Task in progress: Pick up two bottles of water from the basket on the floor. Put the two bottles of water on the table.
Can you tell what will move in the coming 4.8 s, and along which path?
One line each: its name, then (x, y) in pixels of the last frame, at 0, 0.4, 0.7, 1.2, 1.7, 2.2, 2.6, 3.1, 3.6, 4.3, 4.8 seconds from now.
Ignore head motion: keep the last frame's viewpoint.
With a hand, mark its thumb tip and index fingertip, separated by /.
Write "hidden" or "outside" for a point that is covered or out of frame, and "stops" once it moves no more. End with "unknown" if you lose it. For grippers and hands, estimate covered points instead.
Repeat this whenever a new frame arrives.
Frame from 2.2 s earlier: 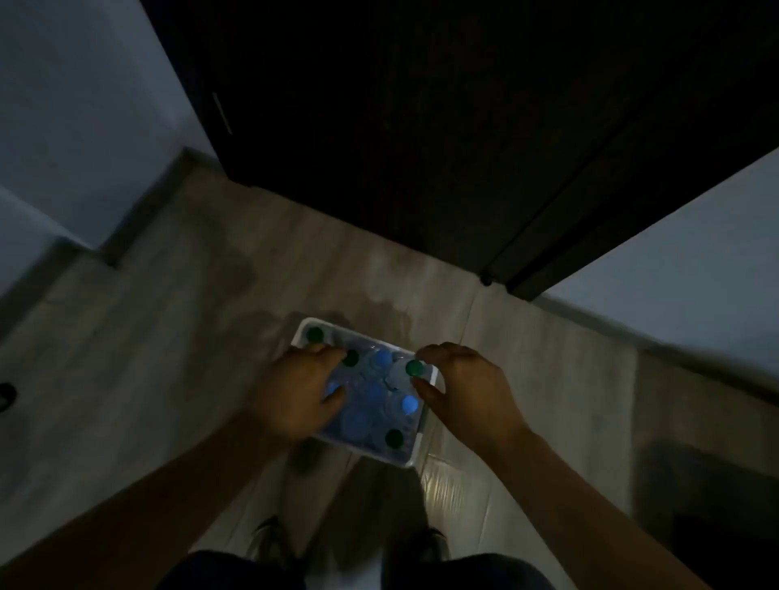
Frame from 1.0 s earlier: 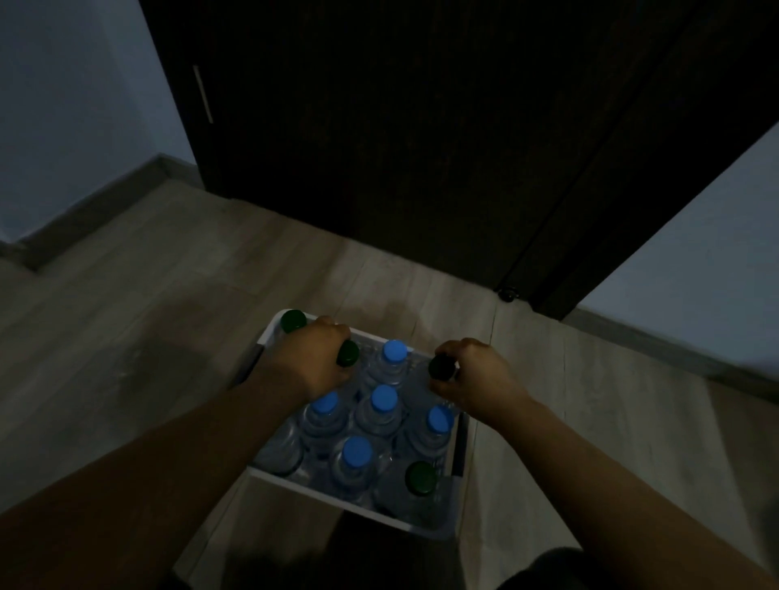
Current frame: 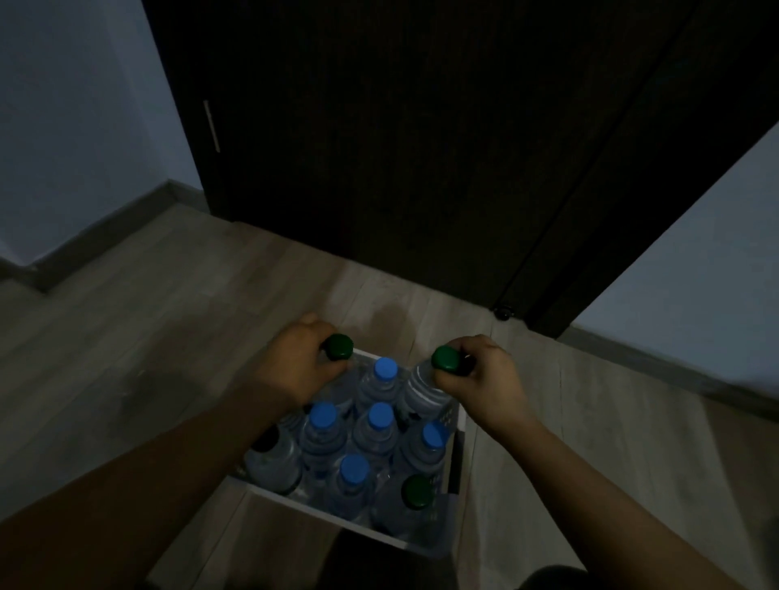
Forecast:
green-capped water bottle: (340, 382) (349, 348) (371, 326) (394, 210) hidden hidden hidden hidden hidden hidden hidden
green-capped water bottle: (427, 389) (455, 356) (463, 335) (481, 196) hidden hidden hidden hidden hidden hidden hidden
left hand: (350, 357)/(340, 342) (367, 307)/(358, 298) (384, 259)/(386, 270) (408, 149)/(408, 182) unknown
right hand: (433, 370)/(439, 356) (469, 311)/(468, 302) (499, 272)/(490, 273) (519, 129)/(509, 129) unknown

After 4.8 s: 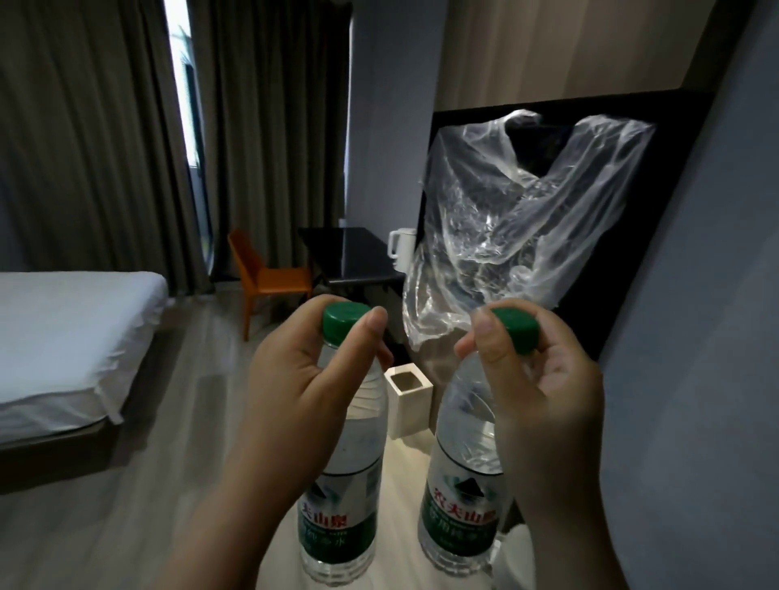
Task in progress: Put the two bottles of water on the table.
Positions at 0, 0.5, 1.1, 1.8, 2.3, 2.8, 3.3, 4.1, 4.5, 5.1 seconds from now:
green-capped water bottle: (347, 448) (316, 321) (258, 246) (272, 214) (265, 197) (274, 195) (286, 190) (293, 188) (306, 196) (323, 215)
green-capped water bottle: (471, 448) (381, 309) (295, 235) (299, 206) (286, 192) (291, 190) (300, 185) (302, 185) (315, 193) (333, 209)
left hand: (373, 309)/(384, 342) (323, 233)/(333, 258) (259, 187)/(267, 206) (274, 174)/(278, 186) (267, 165)/(271, 175) (276, 168)/(279, 177) (289, 166)/(290, 174) (296, 170)/(298, 175) (310, 179)/(311, 184) (326, 201)/(327, 204)
right hand: (489, 317)/(475, 320) (378, 236)/(376, 245) (293, 189)/(293, 196) (294, 176)/(294, 179) (286, 169)/(286, 173) (292, 171)/(292, 174) (301, 169)/(301, 171) (304, 174)/(306, 175) (317, 184)/(319, 185) (333, 202)/(335, 203)

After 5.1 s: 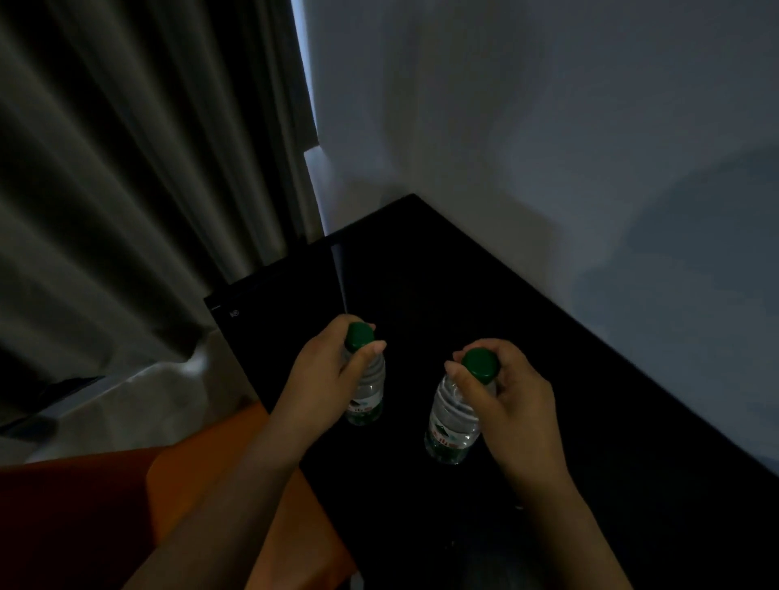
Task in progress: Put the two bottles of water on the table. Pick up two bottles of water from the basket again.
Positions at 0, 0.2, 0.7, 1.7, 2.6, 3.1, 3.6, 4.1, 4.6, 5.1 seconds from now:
green-capped water bottle: (365, 381) (371, 364) (379, 346) (384, 344) (382, 348) (380, 345) (380, 345) (380, 345) hidden hidden
green-capped water bottle: (459, 411) (457, 411) (442, 392) (427, 345) (432, 352) (432, 352) (432, 352) (432, 352) hidden hidden
left hand: (379, 339)/(375, 334) (381, 328)/(379, 322) (389, 308)/(385, 304) (393, 313)/(387, 310) (395, 315)/(388, 312) (407, 338)/(404, 291) (418, 485)/(433, 436) outside unknown
right hand: (451, 366)/(461, 360) (445, 369)/(456, 363) (438, 360)/(445, 351) (421, 314)/(431, 308) (464, 399)/(467, 377) (472, 415)/(474, 390) (503, 536)/(515, 502) outside unknown

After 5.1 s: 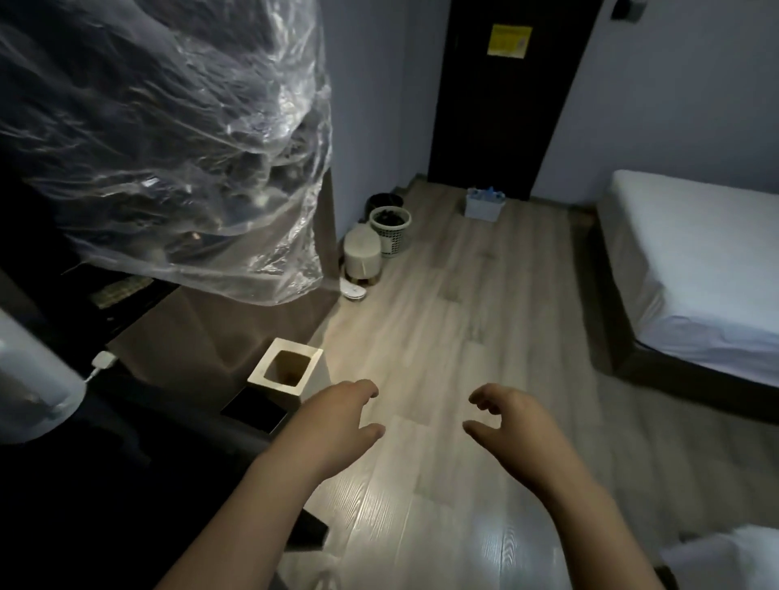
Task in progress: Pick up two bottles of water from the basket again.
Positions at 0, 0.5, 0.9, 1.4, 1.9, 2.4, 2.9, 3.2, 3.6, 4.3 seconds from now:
left hand: (389, 416)/(383, 382) (406, 281)/(409, 262) (441, 243)/(442, 231) (488, 191)/(486, 184) (493, 145)/(492, 142) (503, 129)/(501, 128) (513, 113)/(511, 113) (510, 107)/(507, 107) (510, 100)/(507, 100) (513, 98)/(511, 99)
right hand: (466, 420)/(467, 394) (462, 307)/(472, 293) (489, 265)/(497, 257) (527, 203)/(531, 197) (522, 153)/(526, 149) (527, 134)/(530, 132) (533, 120)/(535, 118) (529, 112)/(531, 111) stops

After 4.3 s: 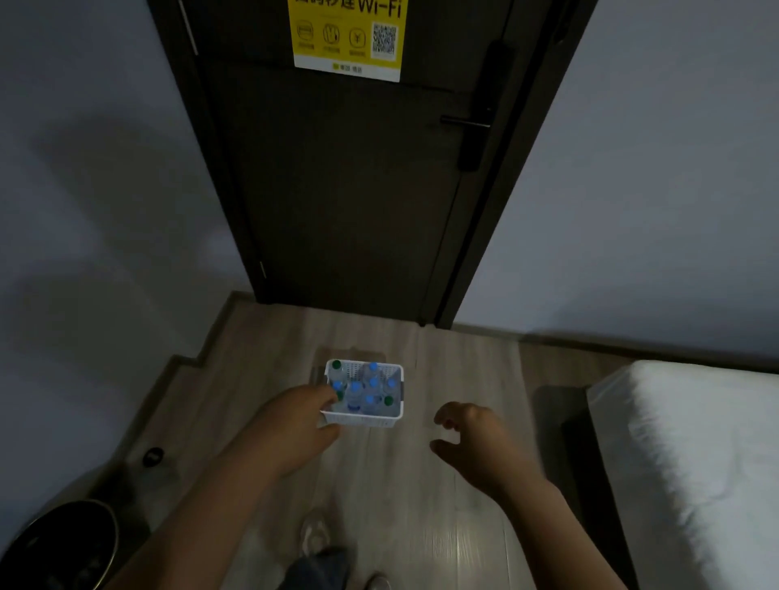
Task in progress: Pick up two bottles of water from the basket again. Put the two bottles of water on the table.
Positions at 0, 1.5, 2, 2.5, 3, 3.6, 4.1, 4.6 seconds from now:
green-capped water bottle: (340, 403) (340, 403) (340, 403) (341, 402) (342, 399) (343, 368) (344, 312) (335, 145)
green-capped water bottle: (388, 406) (388, 406) (388, 406) (385, 406) (385, 401) (393, 373) (409, 309) (421, 146)
left hand: (341, 422)/(335, 409) (344, 378)/(342, 375) (345, 399)/(339, 386) (342, 403)/(339, 394) (339, 400)/(339, 399) (341, 370)/(338, 363) (341, 310)/(340, 296) (337, 105)/(327, 82)
right hand: (430, 441)/(430, 416) (389, 385)/(391, 375) (386, 405)/(388, 393) (384, 406)/(386, 395) (386, 401)/(389, 393) (396, 373)/(399, 363) (412, 307)/(416, 290) (437, 94)/(439, 95)

